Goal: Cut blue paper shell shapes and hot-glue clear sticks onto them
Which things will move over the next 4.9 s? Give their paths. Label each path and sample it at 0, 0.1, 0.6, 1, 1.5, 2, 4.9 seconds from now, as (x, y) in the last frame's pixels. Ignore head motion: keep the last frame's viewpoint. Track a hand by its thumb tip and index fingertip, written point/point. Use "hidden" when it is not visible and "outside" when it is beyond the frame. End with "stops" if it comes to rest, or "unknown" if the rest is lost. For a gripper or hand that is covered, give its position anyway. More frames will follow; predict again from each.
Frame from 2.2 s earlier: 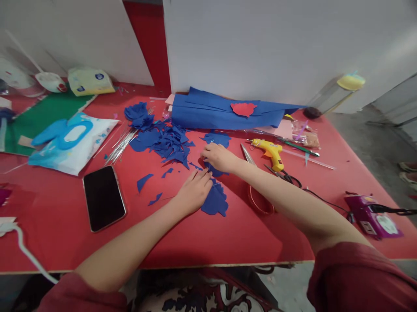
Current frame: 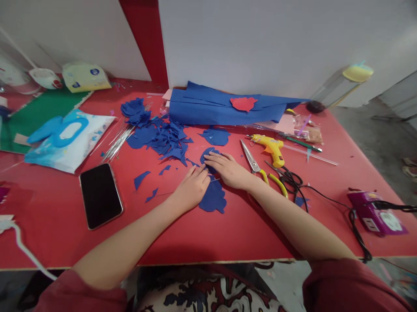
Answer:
long thin clear stick: (192, 185) (193, 186) (193, 186) (209, 169) (206, 163) (198, 158) (201, 188)
left hand: (205, 182)/(208, 178) (205, 182)/(208, 178) (207, 182)/(208, 178) (205, 180)/(206, 177) (183, 161)/(188, 162) (180, 160)/(185, 157) (197, 197)/(211, 190)
right hand: (220, 170)/(204, 163) (220, 170)/(205, 163) (217, 167)/(205, 165) (214, 177)/(212, 179) (222, 165)/(221, 168) (256, 182)/(259, 175) unknown

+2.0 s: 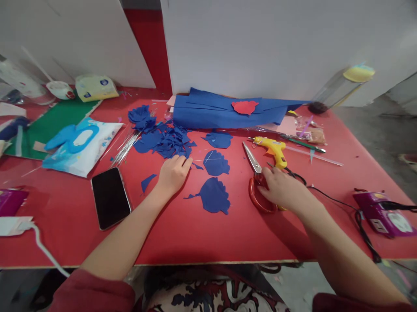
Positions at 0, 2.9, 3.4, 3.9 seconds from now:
large scissors with red and yellow handles: (261, 174) hidden hidden (245, 209)
long thin clear stick: (202, 160) (205, 189) (207, 187) (209, 186)
left hand: (184, 162)/(189, 160) (201, 198)/(215, 192) (210, 188)/(211, 196) (209, 188)/(214, 194)

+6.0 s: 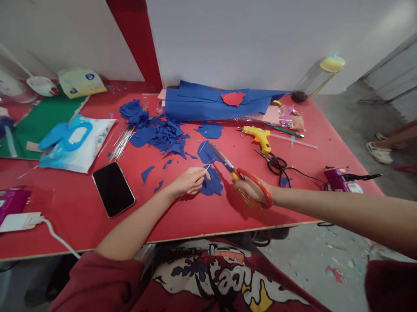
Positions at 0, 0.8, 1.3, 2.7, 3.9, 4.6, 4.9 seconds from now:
long thin clear stick: (207, 168) (205, 162) (200, 161) hidden hidden hidden hidden
short clear stick piece: hidden (203, 149) (203, 149) (214, 155) (207, 150) (212, 143) (226, 141)
left hand: (209, 171)/(208, 180) (199, 167)/(194, 172) (199, 167)/(199, 167) stops

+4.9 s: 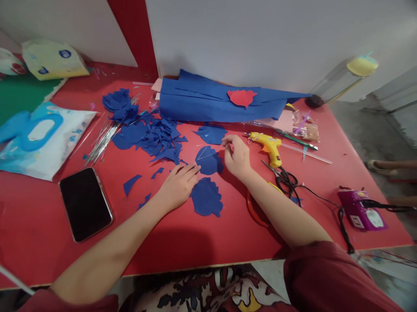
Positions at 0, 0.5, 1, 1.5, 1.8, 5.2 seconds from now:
large scissors with red and yellow handles: (261, 198) (261, 198) (261, 198) (261, 198) (262, 184) (244, 212)
long thin clear stick: hidden (199, 174) (191, 161) hidden hidden (210, 176)
short clear stick piece: (230, 148) (205, 155) stops
left hand: (195, 180)/(197, 178) (194, 181)/(199, 177) (177, 165)/(181, 161) (182, 168)/(183, 165) (183, 170)/(184, 167) (203, 184)/(201, 195)
right hand: (229, 148)/(221, 143) (199, 182)/(204, 184) (206, 160)/(205, 162) (242, 167)/(244, 168) (266, 199)/(262, 190) (233, 218)/(252, 237)

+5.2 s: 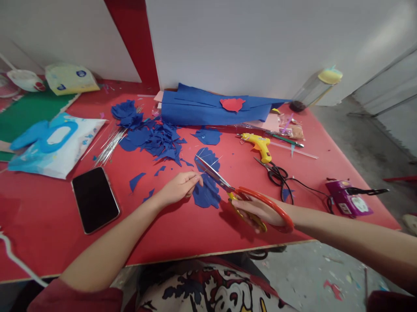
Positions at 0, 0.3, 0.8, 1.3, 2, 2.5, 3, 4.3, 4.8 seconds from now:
large scissors with red and yellow handles: (236, 192) (238, 193) (242, 192) (244, 181) (254, 171) (256, 182) stops
long thin clear stick: (207, 169) (208, 169) (205, 173) (204, 176) (205, 175) (197, 172) (201, 172) (206, 163) (206, 163)
left hand: (201, 175)/(200, 187) (202, 177)/(201, 188) (205, 182)/(202, 191) (204, 181)/(203, 191) (202, 172)/(199, 177) (204, 179)/(204, 182) (198, 178)/(202, 173) stops
right hand: (228, 201)/(246, 218) (229, 201)/(250, 215) (230, 201)/(255, 211) (237, 188)/(253, 197) (248, 179)/(256, 178) (199, 168)/(200, 172) (204, 159)/(201, 161) (223, 163)/(221, 169) (223, 164)/(221, 170)

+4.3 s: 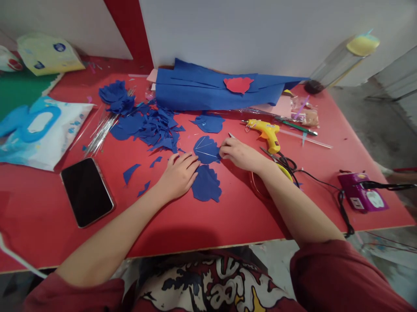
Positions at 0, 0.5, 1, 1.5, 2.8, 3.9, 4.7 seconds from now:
short clear stick piece: (220, 153) (220, 153) (220, 153) (212, 144) (206, 147) stops
right hand: (224, 154)/(222, 161) (225, 155)/(223, 161) (225, 155)/(224, 161) (219, 141)/(213, 144) (220, 156)/(219, 157) (208, 170)/(203, 161) (204, 177)/(201, 163)

